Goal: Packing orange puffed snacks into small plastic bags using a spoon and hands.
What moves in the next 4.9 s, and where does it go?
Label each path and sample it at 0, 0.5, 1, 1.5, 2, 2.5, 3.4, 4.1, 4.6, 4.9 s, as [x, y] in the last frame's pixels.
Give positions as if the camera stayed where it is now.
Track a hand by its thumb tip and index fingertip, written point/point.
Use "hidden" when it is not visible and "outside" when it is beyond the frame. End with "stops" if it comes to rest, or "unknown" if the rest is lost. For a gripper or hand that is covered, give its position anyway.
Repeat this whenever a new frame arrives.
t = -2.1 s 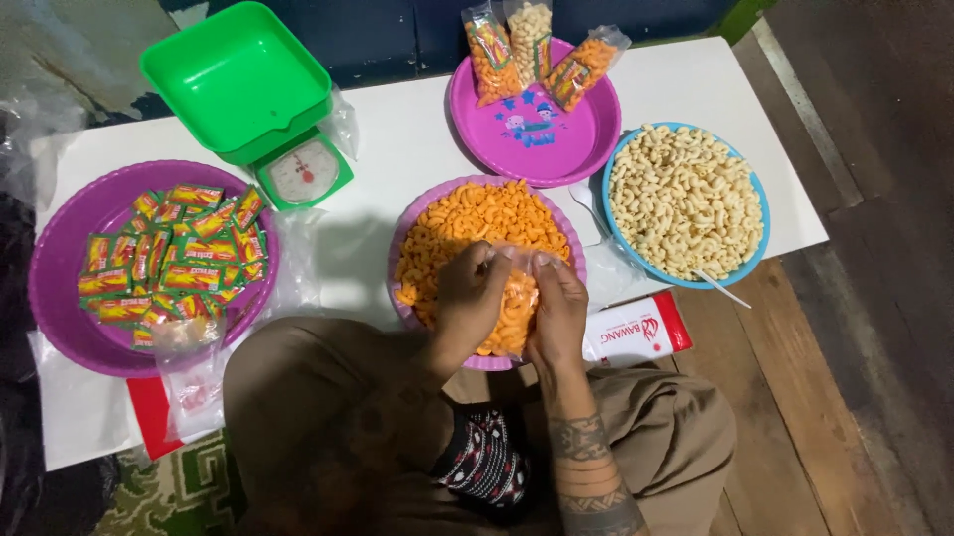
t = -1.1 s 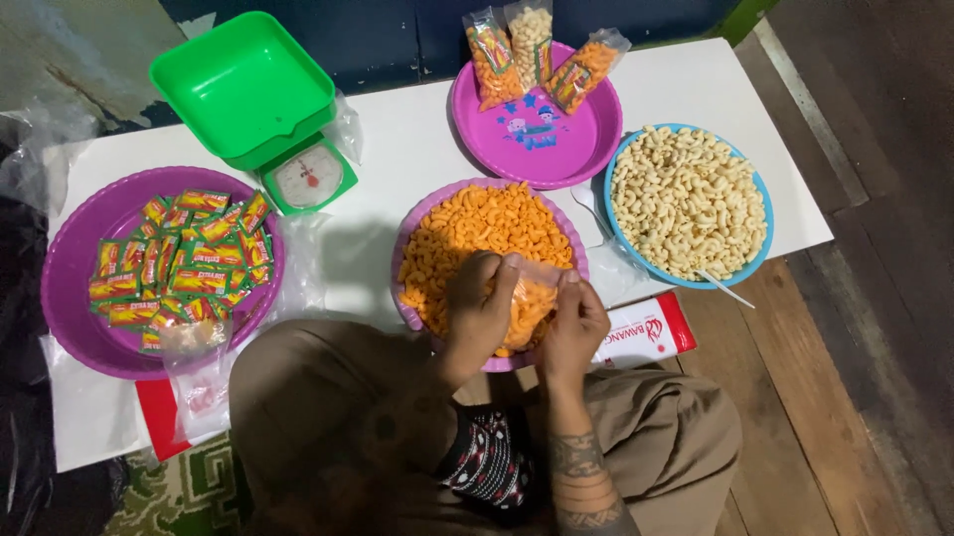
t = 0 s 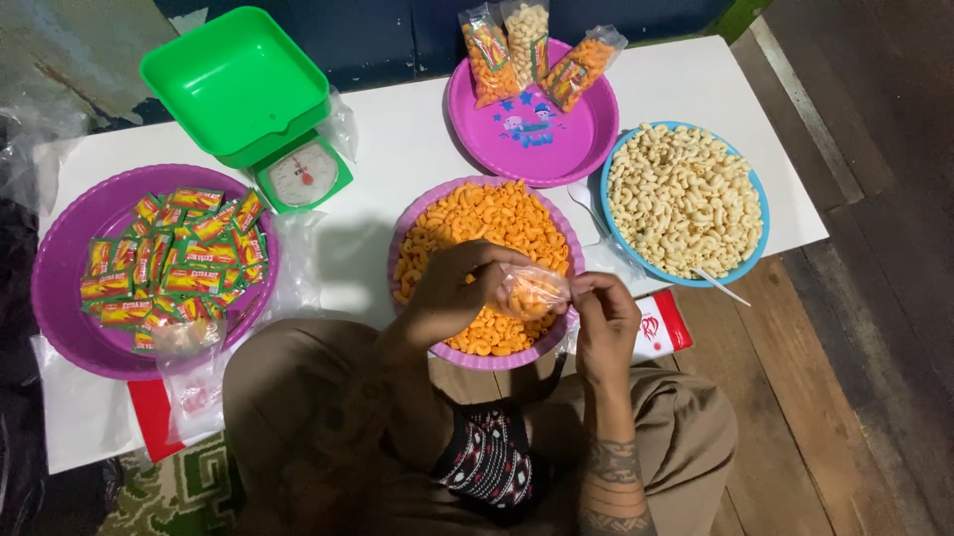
clear plastic bag of orange snacks: [531, 292] [532, 275] [529, 311] [528, 304] [536, 296] [543, 290] [529, 275] [517, 274] [531, 288] [534, 297]
left hand: [495, 262]/[528, 253] [503, 257]/[521, 253] [516, 264]/[517, 289] [523, 249]/[536, 233] [515, 262]/[527, 255] [571, 331]/[542, 243] [554, 287]/[509, 276] [481, 231]/[487, 228] [539, 301]/[533, 268] [541, 326]/[544, 271]
right hand: [580, 284]/[581, 283] [574, 280]/[575, 272] [573, 290]/[572, 308] [580, 278]/[567, 269] [568, 279]/[580, 262] [595, 270]/[583, 267] [532, 315]/[542, 271] [519, 320]/[531, 277] [518, 333]/[535, 278] [565, 288]/[555, 273]

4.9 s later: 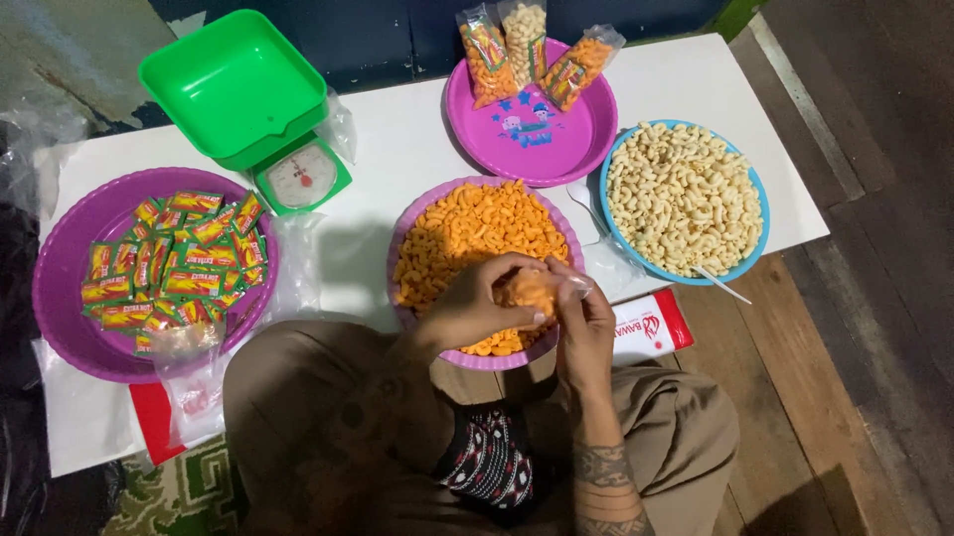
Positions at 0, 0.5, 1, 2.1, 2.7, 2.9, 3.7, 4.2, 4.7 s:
clear plastic bag of orange snacks: [531, 293] [529, 302] [548, 279] [146, 200] [194, 214] [201, 208] [530, 249] [507, 263] [505, 261]
green and yellow sauce sachet: [246, 213] [246, 213] [246, 213] hidden hidden [257, 191] [636, 199] [537, 255] [526, 250]
left hand: [538, 322]/[540, 267] [530, 275]/[528, 262] [585, 310]/[579, 254] [169, 180]/[148, 185] [217, 193]/[189, 192] [225, 198]/[202, 193] [533, 302]/[532, 233] [527, 305]/[518, 232] [540, 302]/[524, 245]
right hand: [562, 284]/[552, 269] [569, 286]/[565, 288] [602, 265]/[595, 285] [293, 225]/[289, 210] [289, 219]/[277, 203] [311, 219]/[301, 189] [669, 206]/[689, 195] [564, 249]/[573, 239] [540, 258]/[542, 254]

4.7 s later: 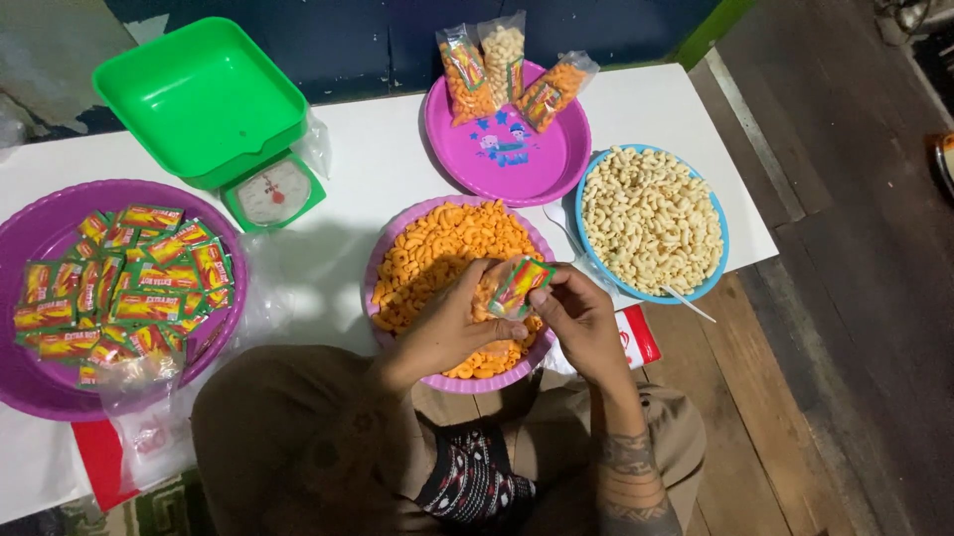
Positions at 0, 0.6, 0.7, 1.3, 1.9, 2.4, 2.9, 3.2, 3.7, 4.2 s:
clear plastic bag of orange snacks: [496, 295] [504, 303] [504, 306] [501, 335] [494, 316] [497, 321] [494, 324] [495, 332] [499, 308] [509, 332]
green and yellow sauce sachet: [520, 287] [534, 292] [536, 291] [522, 322] [511, 315] [511, 317] [523, 319] [518, 320] [507, 293] [506, 311]
left hand: [533, 338]/[514, 279] [544, 327]/[530, 281] [524, 312]/[512, 278] [509, 290]/[529, 290] [499, 283]/[529, 281] [499, 286]/[524, 273] [494, 279]/[516, 271] [492, 277]/[518, 267] [508, 294]/[506, 282] [501, 287]/[495, 288]
right hand: [531, 292]/[532, 288] [540, 297]/[543, 305] [542, 301]/[544, 308] [522, 338]/[516, 333] [519, 313]/[505, 315] [508, 321]/[504, 317] [504, 328]/[508, 321] [502, 355]/[502, 322] [520, 312]/[526, 304] [520, 297]/[529, 298]

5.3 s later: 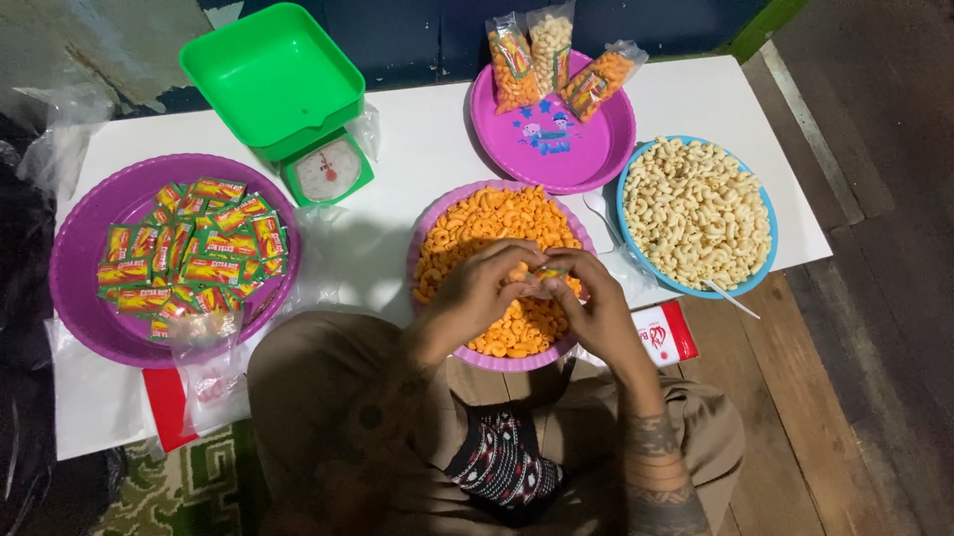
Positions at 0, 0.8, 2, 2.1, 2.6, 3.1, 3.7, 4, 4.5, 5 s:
clear plastic bag of orange snacks: [531, 280] [537, 283] [532, 282] [533, 281] [543, 273] [543, 275] [494, 236] [508, 248] [518, 255] [535, 271]
green and yellow sauce sachet: [547, 275] [537, 275] [530, 288] [532, 285] [546, 287] [530, 289] [488, 257] [500, 267] [510, 272] [525, 285]
white plastic spoon: hidden hidden hidden hidden hidden hidden [567, 302] [570, 298] [589, 298] [607, 280]
left hand: [524, 284]/[540, 268] [531, 270]/[530, 271] [550, 304]/[539, 240] [536, 328]/[524, 223] [541, 307]/[538, 237] [536, 311]/[544, 242] [532, 263]/[497, 203] [532, 286]/[499, 225] [526, 292]/[510, 241] [532, 309]/[529, 253]
right hand: [545, 281]/[543, 268] [565, 302]/[559, 283] [546, 286]/[549, 281] [550, 278]/[554, 274] [558, 285]/[565, 291] [548, 278]/[562, 290] [593, 303]/[615, 294] [593, 297]/[596, 297] [633, 306]/[623, 306] [660, 300]/[648, 298]

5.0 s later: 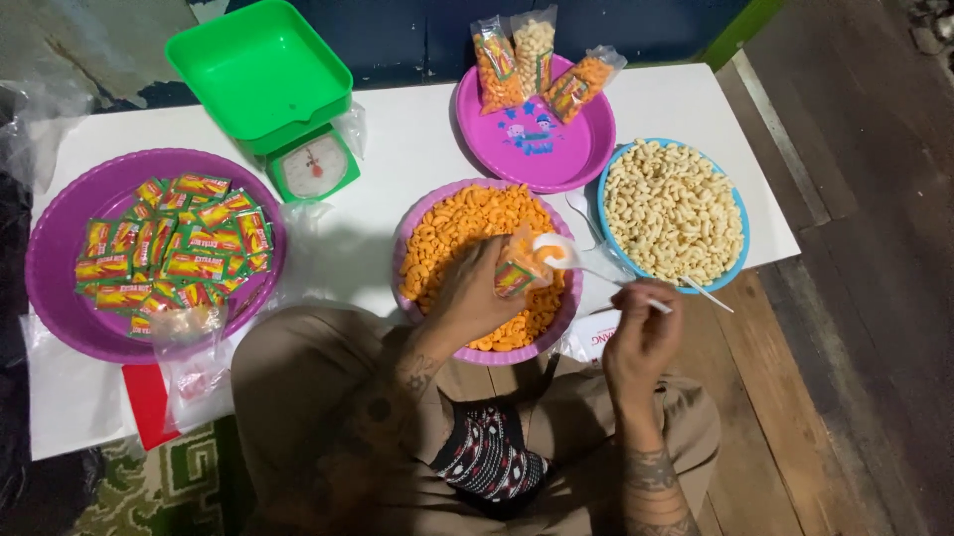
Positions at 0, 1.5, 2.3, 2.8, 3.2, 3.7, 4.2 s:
clear plastic bag of orange snacks: [522, 264] [503, 239] [521, 260] [520, 258] [507, 245] [526, 263] [526, 268]
green and yellow sauce sachet: [513, 277] [495, 252] [510, 273] [513, 270] [500, 258] [516, 276] [515, 284]
white plastic spoon: [592, 271] [559, 300] [619, 270] [582, 267] [552, 294] [557, 293] [566, 293]
left hand: [520, 300]/[516, 247] [525, 267]/[489, 225] [530, 291]/[515, 252] [529, 280]/[514, 243] [524, 271]/[500, 232] [538, 288]/[525, 248] [535, 295]/[522, 243]
right hand: [642, 289]/[631, 288] [580, 308]/[575, 308] [684, 293]/[664, 292] [634, 303]/[613, 298] [587, 295]/[575, 298] [564, 294]/[587, 267] [570, 291]/[573, 292]

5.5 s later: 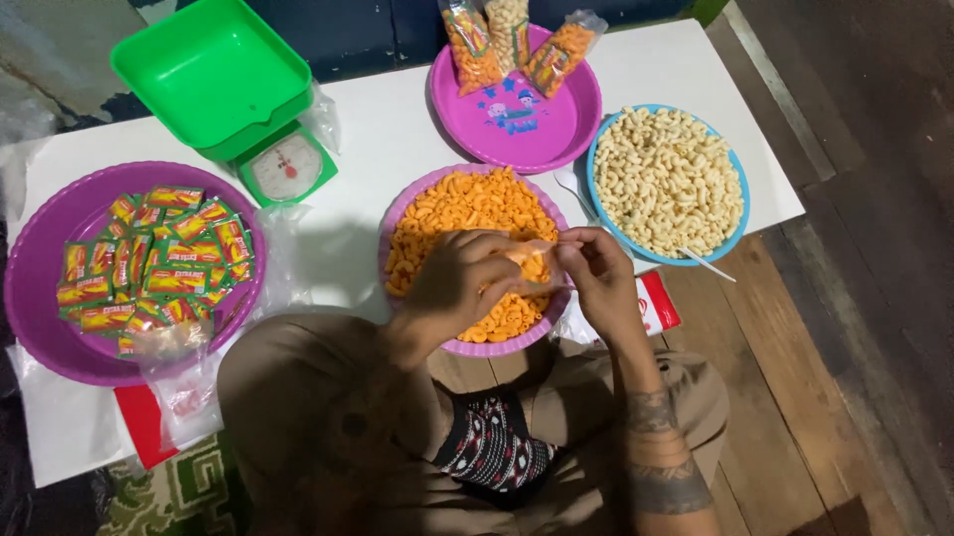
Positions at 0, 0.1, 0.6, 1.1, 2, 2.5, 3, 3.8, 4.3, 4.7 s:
clear plastic bag of orange snacks: [528, 265] [531, 264] [525, 269] [518, 266] [514, 264] [514, 265] [514, 264] [510, 282] [525, 210] [529, 182]
left hand: [511, 284]/[515, 283] [514, 274]/[508, 277] [499, 293]/[528, 279] [502, 258]/[501, 259] [498, 247]/[481, 252] [489, 260]/[501, 254] [486, 263]/[497, 262] [489, 254]/[490, 253] [504, 224]/[499, 227] [489, 219]/[484, 215]
right hand: [563, 249]/[562, 233] [561, 270]/[562, 240] [552, 283]/[546, 286] [556, 259]/[558, 262] [549, 252]/[557, 256] [552, 261]/[548, 257] [558, 263]/[542, 255] [563, 273]/[564, 273] [573, 244]/[570, 240] [564, 221]/[556, 224]

